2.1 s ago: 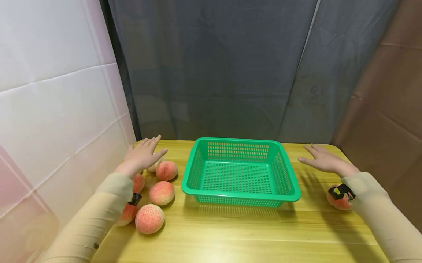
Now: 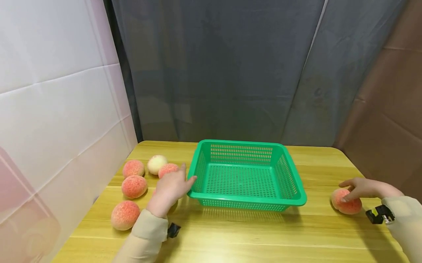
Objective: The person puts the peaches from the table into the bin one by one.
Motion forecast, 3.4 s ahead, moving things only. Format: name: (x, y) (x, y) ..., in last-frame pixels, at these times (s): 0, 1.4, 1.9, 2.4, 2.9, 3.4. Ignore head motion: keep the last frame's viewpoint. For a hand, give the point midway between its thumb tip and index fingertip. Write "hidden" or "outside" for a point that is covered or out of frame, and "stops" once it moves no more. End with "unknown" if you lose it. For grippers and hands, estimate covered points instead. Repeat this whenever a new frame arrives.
pink peach: hidden (345, 200) (343, 196) (341, 185) (333, 171) hidden
left hand: (182, 169) (185, 172) (186, 175) (184, 178) (185, 179) unknown

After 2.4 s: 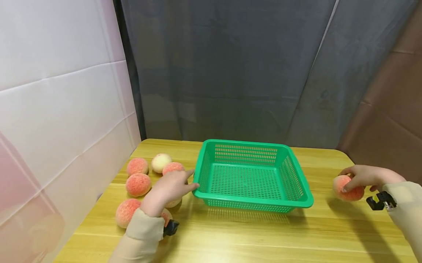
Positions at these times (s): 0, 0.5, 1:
pink peach: (348, 188) (340, 173) hidden
right hand: (330, 182) (321, 170) unknown

